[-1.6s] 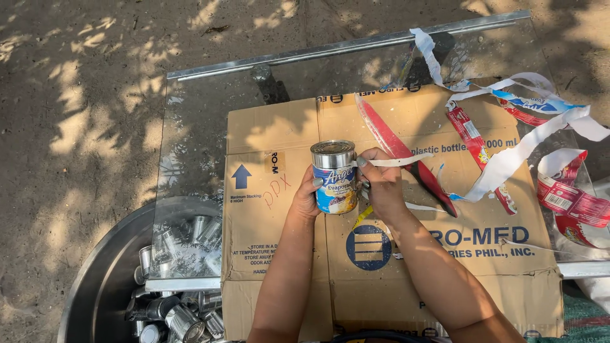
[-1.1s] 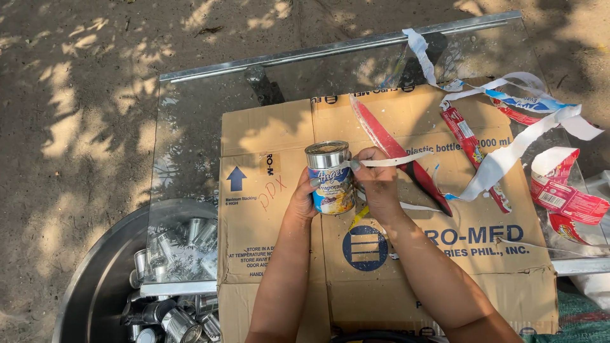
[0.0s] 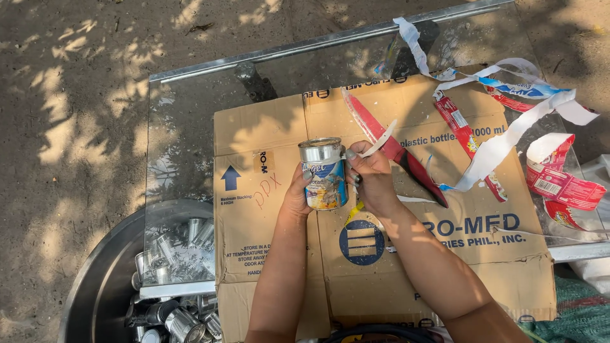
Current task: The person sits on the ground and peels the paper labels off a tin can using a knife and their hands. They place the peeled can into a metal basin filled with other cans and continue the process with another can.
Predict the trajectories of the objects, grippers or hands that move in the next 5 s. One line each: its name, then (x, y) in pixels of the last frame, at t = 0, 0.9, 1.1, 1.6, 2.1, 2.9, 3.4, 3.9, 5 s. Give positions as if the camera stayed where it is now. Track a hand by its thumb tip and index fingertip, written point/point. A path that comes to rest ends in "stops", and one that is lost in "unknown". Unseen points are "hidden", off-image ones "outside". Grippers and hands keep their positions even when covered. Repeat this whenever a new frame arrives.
tin can with blue label: (323, 174) (316, 184) (316, 188) (319, 189) (323, 178) (333, 185) stops
red knife: (395, 150) (395, 150) (395, 150) (395, 150) (397, 150) (363, 138) (363, 140) (359, 143) (353, 147)
thin white label strip: (376, 146) (381, 139) (381, 139) (381, 139) (376, 138) (361, 144) (359, 149) (357, 151) (352, 154)
left hand: (309, 175)/(315, 155) (294, 163)/(335, 163) (295, 162)/(338, 169) (300, 166)/(338, 168) (301, 164)/(327, 157) (314, 156)/(349, 169) (311, 154)/(348, 172) (318, 156)/(347, 169) (317, 162)/(339, 164)
right hand: (349, 151)/(351, 153) (341, 157)/(334, 148) (340, 163)/(337, 158) (345, 166)/(344, 161) (381, 148)/(389, 131) (366, 151)/(355, 140) (369, 152)/(357, 141) (367, 154)/(351, 146) (358, 158)/(344, 153)

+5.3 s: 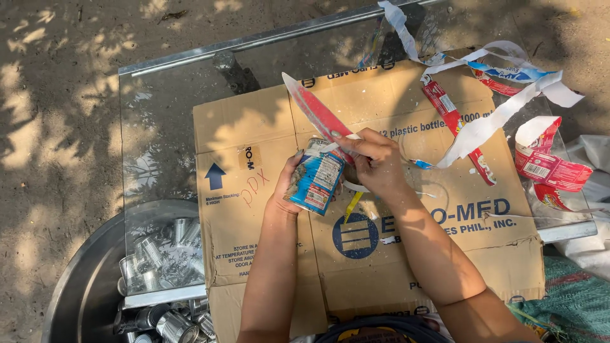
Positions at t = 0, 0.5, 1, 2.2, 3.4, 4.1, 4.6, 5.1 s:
red knife: (341, 134) (344, 133) (343, 138) (386, 136) stops
thin white label strip: (340, 141) (348, 137) (348, 139) hidden (397, 106) stops
left hand: (301, 152)/(327, 157) (303, 152)/(321, 151) (308, 150)/(325, 154) (298, 149)/(323, 146) (305, 168)/(313, 151) (307, 170)/(313, 148) (309, 169)/(315, 147) (300, 168)/(309, 151)
right hand: (349, 143)/(335, 140) (324, 170)/(330, 132) (324, 168)/(331, 137) (367, 129)/(358, 107) (332, 167)/(323, 150) stops

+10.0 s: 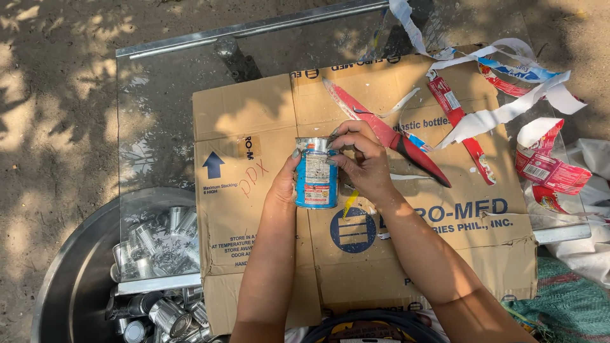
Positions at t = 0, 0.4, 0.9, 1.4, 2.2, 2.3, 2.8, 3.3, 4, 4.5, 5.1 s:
left hand: (295, 153)/(310, 153) (295, 151)/(313, 152) (297, 150)/(315, 151) (291, 144)/(311, 143) (307, 160)/(316, 128) (305, 162)/(318, 122) (298, 162)/(309, 138) (289, 155)/(330, 127) (297, 151)/(325, 140) stops
right hand: (328, 157)/(333, 148) (329, 155)/(333, 148) (334, 154)/(337, 154) (337, 151)/(338, 149) (342, 142)/(343, 149) (331, 149)/(340, 145) (347, 138)/(349, 139) (354, 131)/(358, 135) (335, 154)/(336, 146) (336, 159)/(338, 151) (336, 157)/(340, 152)

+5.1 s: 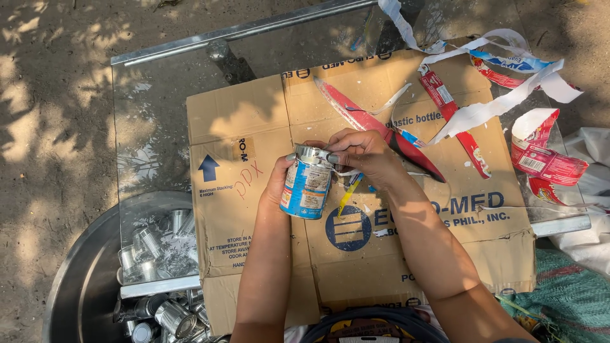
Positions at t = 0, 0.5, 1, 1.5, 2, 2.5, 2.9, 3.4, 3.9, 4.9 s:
tin can with blue label: (308, 182) (309, 184) (310, 182) (312, 185) (312, 179) (313, 178) (310, 176) (309, 165) stops
left hand: (291, 158)/(316, 142) (294, 158)/(319, 144) (296, 159)/(322, 144) (302, 160)/(326, 146) (297, 150)/(316, 147) (296, 153)/(314, 155) (291, 151)/(311, 147) (282, 153)/(299, 142) (292, 164)/(306, 126) (288, 167)/(300, 121)
right hand: (331, 158)/(336, 153) (332, 163)/(335, 155) (332, 159)/(335, 151) (335, 164)/(338, 153) (334, 167)/(333, 148) (338, 155)/(334, 143) (340, 158)/(326, 139) (333, 145)/(328, 130) (329, 150)/(325, 139) (335, 147)/(331, 152)

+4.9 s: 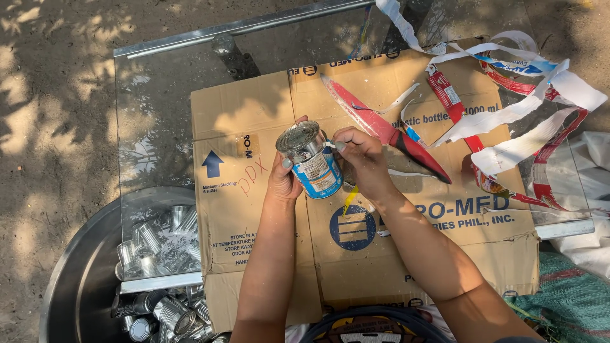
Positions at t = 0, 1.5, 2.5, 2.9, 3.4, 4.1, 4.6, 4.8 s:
tin can with blue label: (310, 161) (306, 167) (327, 164) (330, 164) (330, 166) (326, 169) stops
left hand: (291, 164)/(303, 118) (277, 151)/(304, 118) (310, 154)/(310, 119) (320, 158)/(316, 120) (320, 155)/(315, 120) (323, 151)/(303, 149) (308, 141)/(307, 155) (301, 142)/(305, 159)
right hand: (339, 145)/(335, 149) (332, 154)/(337, 153) (331, 144)/(328, 122) (331, 147)/(335, 127) (327, 146)/(333, 126) (320, 153)/(346, 105) (313, 159)/(326, 121) (308, 168)/(321, 127)

